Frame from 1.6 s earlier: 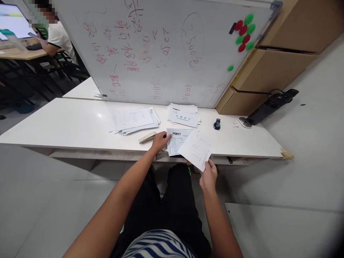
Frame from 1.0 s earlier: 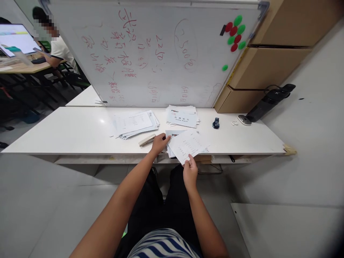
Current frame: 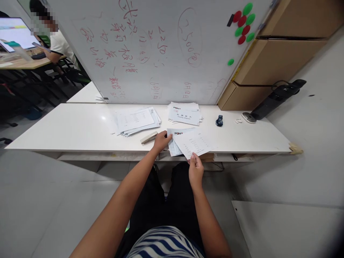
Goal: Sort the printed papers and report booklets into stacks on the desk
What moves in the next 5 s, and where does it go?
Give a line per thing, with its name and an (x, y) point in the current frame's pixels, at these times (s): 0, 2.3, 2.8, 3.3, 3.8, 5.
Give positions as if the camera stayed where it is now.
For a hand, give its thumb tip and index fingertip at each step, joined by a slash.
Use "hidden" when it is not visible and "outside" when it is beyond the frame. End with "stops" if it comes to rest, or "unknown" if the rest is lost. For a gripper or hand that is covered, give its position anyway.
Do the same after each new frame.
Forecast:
set of report pages: (175, 142) (186, 141) (188, 138) (182, 136) (182, 139) (190, 166)
left hand: (171, 135)/(166, 139) (177, 133)/(171, 130) (176, 133)/(172, 128) (171, 135)/(168, 131) (172, 136)/(172, 132) (173, 167)/(176, 162)
right hand: (193, 157)/(193, 153) (202, 158)/(194, 152) (204, 136)/(206, 130) (194, 137)/(194, 132) (192, 140)/(191, 132) (203, 161)/(200, 157)

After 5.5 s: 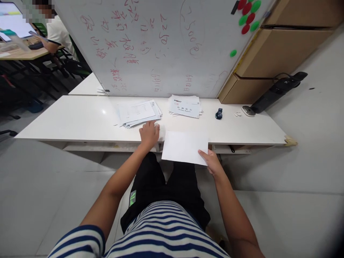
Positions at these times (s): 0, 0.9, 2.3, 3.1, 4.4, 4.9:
set of report pages: (185, 148) (174, 142) (194, 152) (187, 146) (140, 111) (140, 111)
left hand: (159, 126)/(157, 122) (159, 120)/(158, 116) (158, 117)/(156, 112) (156, 136)/(157, 131) (157, 132)/(153, 123) (161, 133)/(160, 125)
right hand: (198, 149)/(196, 148) (185, 145)/(185, 143) (207, 156)/(207, 153) (200, 150)/(200, 147) (180, 116)/(182, 114) (189, 122)/(187, 117)

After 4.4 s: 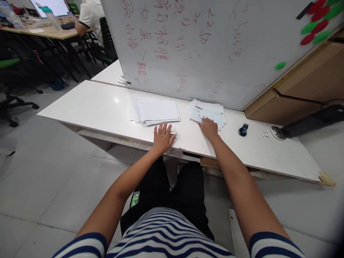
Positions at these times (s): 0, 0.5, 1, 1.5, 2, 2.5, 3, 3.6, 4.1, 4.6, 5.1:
set of report pages: (208, 115) (212, 119) (208, 145) (208, 144) (206, 142) (202, 142) (205, 141) (204, 138) (203, 139) (212, 136) (203, 141)
white paper sheet: hidden hidden (211, 112) (209, 112) (210, 113) (202, 139) (205, 139) (204, 137) hidden hidden hidden
white paper sheet: hidden hidden hidden hidden hidden (212, 112) (208, 110) (208, 109) (203, 137) hidden hidden
left hand: (175, 136)/(172, 126) (182, 140)/(180, 131) (194, 135)/(193, 134) (193, 133)/(190, 133) (191, 129)/(189, 133) (191, 126)/(189, 132) (191, 129)/(189, 131) (190, 128)/(189, 131) (189, 124)/(190, 128) (194, 132)/(193, 128) (192, 136)/(193, 137)
right hand: (200, 123)/(202, 121) (213, 134)/(211, 128) (201, 155)/(197, 150) (210, 122)/(207, 116) (217, 129)/(214, 125) (206, 154)/(203, 150) (212, 124)/(210, 118) (218, 120)/(216, 118) (201, 153)/(198, 150) (222, 136)/(222, 129) (210, 144)/(207, 142)

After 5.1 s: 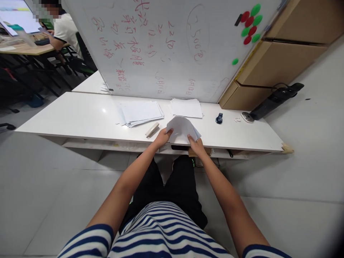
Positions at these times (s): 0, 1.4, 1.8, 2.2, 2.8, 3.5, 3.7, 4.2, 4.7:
beige stapler: (153, 130) (158, 127) (159, 127) (159, 128) (160, 129) (157, 129) stops
set of report pages: (182, 130) (176, 146) (177, 144) (177, 143) (177, 142) (197, 145) (197, 146) (195, 145) (192, 145)
left hand: (173, 129)/(175, 130) (162, 122)/(164, 121) (162, 120)/(163, 119) (164, 121)/(163, 119) (165, 124)/(164, 118) (156, 132)/(155, 127) (156, 132)/(156, 129) stops
right hand: (190, 133)/(188, 133) (186, 151)/(186, 149) (187, 150)/(187, 148) (186, 147)/(186, 146) (186, 148)/(186, 146) (205, 151)/(206, 151) (207, 152)/(208, 151) (204, 152)/(205, 152) (202, 153)/(204, 153)

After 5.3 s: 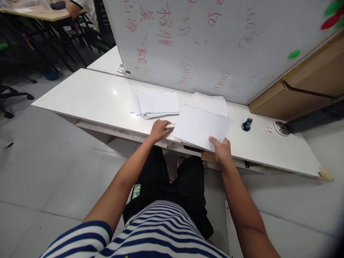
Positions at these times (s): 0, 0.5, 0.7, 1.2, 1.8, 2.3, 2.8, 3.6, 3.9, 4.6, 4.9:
set of report pages: (201, 128) (157, 104) (160, 103) stops
white paper sheet: (210, 104) (210, 104) (210, 104) (210, 104) (212, 106) (208, 114) (207, 146) (201, 133) stops
left hand: (171, 129)/(171, 126) (171, 130)/(172, 127) (170, 129)/(172, 127) (171, 129)/(171, 126) (171, 129)/(171, 126) (173, 128)/(169, 117) (204, 119)/(211, 134) (195, 123)/(192, 113) stops
right hand: (210, 135)/(211, 133) (171, 106)/(174, 102) (180, 104)/(187, 95) (201, 114)/(204, 109) (207, 112)/(205, 113) (223, 123)/(219, 124) (212, 165)/(213, 163) (198, 114)/(199, 108) (202, 113)/(199, 114) (198, 111)/(197, 112) (195, 113)/(196, 112)

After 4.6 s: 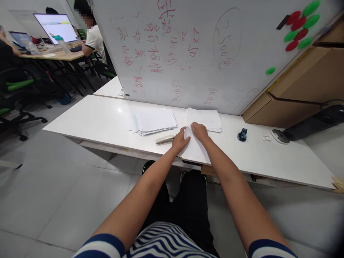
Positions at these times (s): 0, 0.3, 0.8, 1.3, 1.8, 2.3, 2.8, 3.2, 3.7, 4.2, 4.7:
white printed sheet: (204, 119) (204, 119) (204, 119) (203, 119) (203, 119) (204, 119) (203, 117) (207, 129) (203, 150) (202, 144) (196, 145)
left hand: (189, 138)/(186, 127) (189, 138)/(186, 128) (189, 137)/(186, 127) (190, 138)/(187, 128) (190, 137)/(187, 128) (190, 137)/(187, 127) (188, 136)/(187, 126) (187, 129)/(189, 136) (187, 132)/(183, 125) (187, 134)/(187, 135) (188, 135)/(186, 136)
right hand: (192, 125)/(192, 126) (189, 127)/(192, 126) (192, 126)/(191, 126) (193, 125)/(191, 124) (191, 126)/(191, 126) (193, 124)/(192, 125) (205, 121)/(203, 120) (197, 144)/(194, 137) (185, 151)/(182, 146) (184, 152)/(180, 148) (197, 128)/(199, 121)

